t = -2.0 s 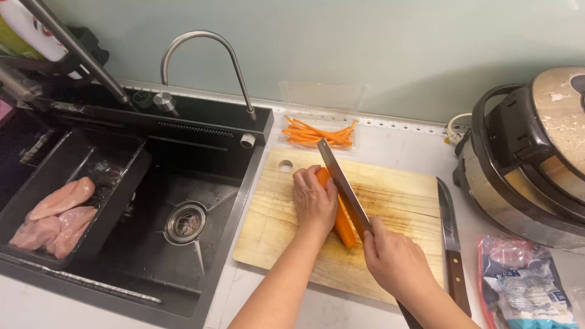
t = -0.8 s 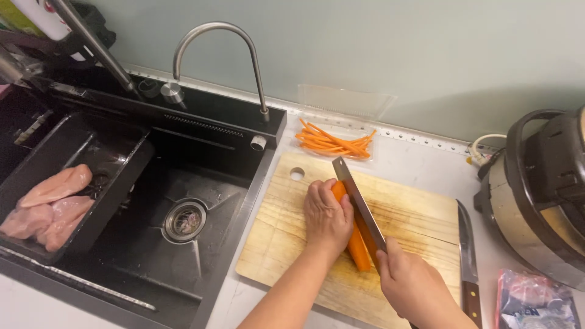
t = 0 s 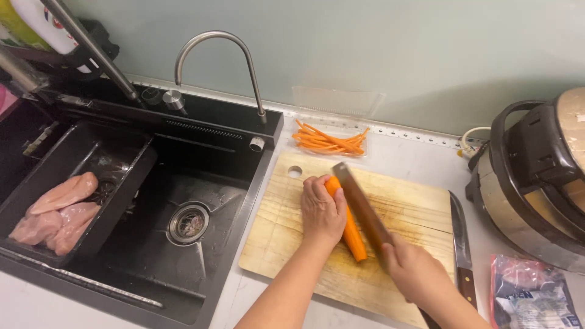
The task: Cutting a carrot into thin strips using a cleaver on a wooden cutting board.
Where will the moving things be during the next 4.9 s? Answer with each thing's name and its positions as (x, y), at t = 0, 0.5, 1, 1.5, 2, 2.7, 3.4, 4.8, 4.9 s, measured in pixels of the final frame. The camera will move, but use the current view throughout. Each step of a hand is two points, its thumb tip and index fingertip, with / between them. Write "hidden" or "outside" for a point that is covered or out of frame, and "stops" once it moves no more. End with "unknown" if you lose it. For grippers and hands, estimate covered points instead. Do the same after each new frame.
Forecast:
steel cleaver with black handle: (364, 215) (355, 201) (339, 176) (351, 202) (350, 199) (345, 201) (353, 212) (354, 198) (353, 199)
right hand: (385, 245)/(386, 243) (378, 243)/(388, 248) (356, 207)/(363, 217) (372, 241)/(381, 250) (368, 244)/(377, 246) (363, 236)/(366, 239) (374, 251)/(382, 250) (376, 242)/(387, 245) (374, 242)/(385, 246)

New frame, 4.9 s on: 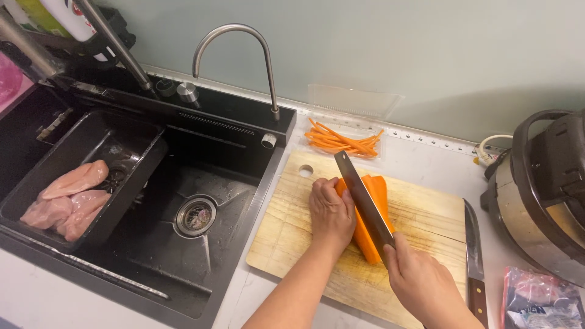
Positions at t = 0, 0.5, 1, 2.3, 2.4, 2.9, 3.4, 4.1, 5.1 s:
steel cleaver with black handle: (367, 204) (380, 204) (375, 211) (359, 208) (358, 208) (356, 209) (351, 209) (361, 202) (354, 207)
peeled carrot: (359, 226) (361, 223) (343, 220) stops
left hand: (348, 192)/(336, 181) (355, 192)/(338, 177) (342, 185)/(324, 173) (337, 153)/(325, 150) (336, 156)/(324, 152) (334, 158)/(327, 155) (327, 162)/(321, 159) (342, 148)/(324, 143) (332, 159)/(333, 159)
right hand: (387, 250)/(398, 254) (397, 241)/(405, 245) (394, 242)/(397, 244) (377, 244)/(388, 248) (376, 243)/(388, 249) (375, 247)/(386, 250) (370, 251)/(379, 250) (388, 246)/(398, 250) (376, 246)/(386, 247)

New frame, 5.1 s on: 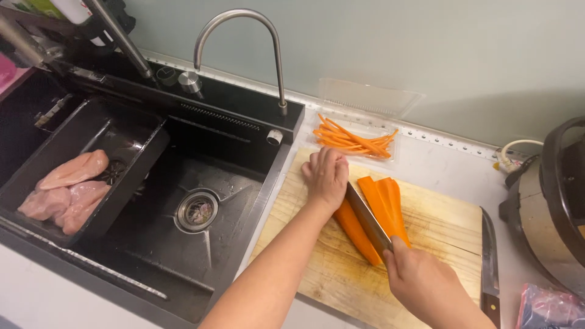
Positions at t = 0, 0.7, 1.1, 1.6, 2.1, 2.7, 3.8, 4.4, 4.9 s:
left hand: (343, 161)/(344, 161) (337, 169)/(343, 161) (336, 172)/(338, 161) (353, 153)/(349, 149) (346, 159)/(350, 154) (342, 160)/(347, 155) (337, 160)/(335, 141) (329, 169)/(334, 162) (328, 168)/(328, 149)
right hand: (388, 257)/(397, 257) (382, 261)/(391, 259) (386, 270)/(389, 265) (398, 257)/(404, 252) (392, 257)/(400, 255) (391, 256)/(402, 256) (384, 254)/(395, 256) (379, 261)/(389, 261) (382, 261)/(389, 259)

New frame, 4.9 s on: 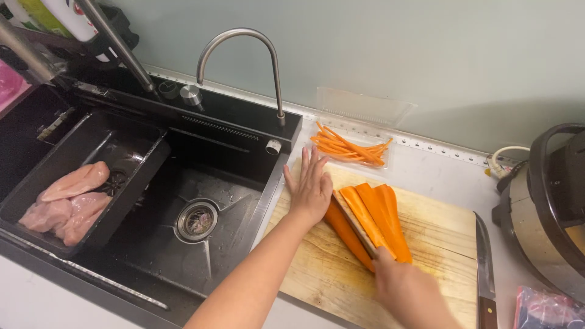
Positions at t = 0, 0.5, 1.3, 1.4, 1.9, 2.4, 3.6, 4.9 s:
steel cleaver with black handle: (354, 222) (371, 214) (358, 216) (357, 216) (355, 217) (352, 223) (374, 223) (366, 220)
left hand: (325, 176)/(325, 157) (325, 163)/(318, 146) (333, 168)/(339, 148) (332, 166)/(339, 149) (329, 164)/(338, 153) (325, 171)/(328, 149) (335, 171)/(326, 154) (352, 163)/(343, 148)
right hand: (379, 266)/(386, 264) (399, 257)/(404, 259) (382, 256)/(391, 255) (381, 257)/(390, 254) (379, 257)/(390, 258) (376, 262)/(387, 263) (404, 266)/(413, 268) (391, 261)/(401, 263)

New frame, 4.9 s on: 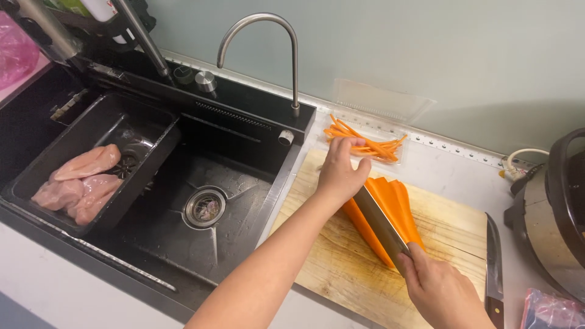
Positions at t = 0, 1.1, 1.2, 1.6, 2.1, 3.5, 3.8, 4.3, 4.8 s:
steel cleaver with black handle: (378, 218) (375, 219) (375, 221) (373, 224) (375, 225) (393, 219) (379, 217) stops
left hand: (367, 160)/(359, 144) (349, 164)/(364, 154) (350, 164)/(366, 155) (349, 167)/(366, 158) (350, 169)/(364, 151) (339, 152)/(342, 135) (366, 166)/(355, 143) (352, 170)/(357, 146) (346, 167)/(361, 150)
right hand: (402, 260)/(412, 263) (397, 264)/(406, 262) (397, 264)/(406, 263) (394, 263)/(402, 260) (395, 262)/(405, 259) (425, 266)/(428, 269) (406, 258)/(414, 255) (401, 256)/(411, 254) (401, 259)/(411, 254)

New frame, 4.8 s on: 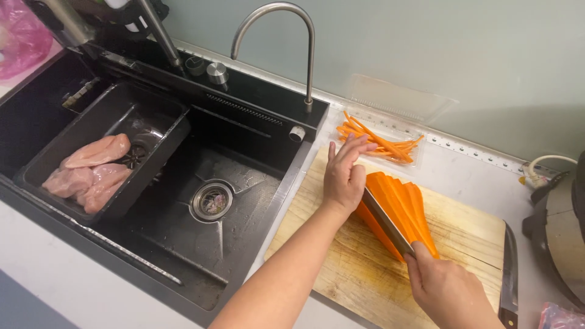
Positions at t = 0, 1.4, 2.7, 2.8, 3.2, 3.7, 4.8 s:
steel cleaver with black handle: (384, 218) (417, 206) (383, 220) (382, 220) (380, 220) (367, 227) (379, 225)
peeled carrot: (376, 228) (328, 220) (369, 233) stops
left hand: (356, 165)/(373, 148) (329, 234)/(335, 194) (362, 171)/(373, 152) (361, 170)/(373, 153) (358, 164)/(368, 155) (343, 174)/(353, 164) (355, 167)/(370, 151)
right hand: (410, 262)/(420, 257) (436, 246)/(432, 250) (411, 264)/(423, 267) (412, 263)/(423, 266) (404, 261)/(415, 261) (399, 279)/(400, 269) (403, 266)/(413, 267)

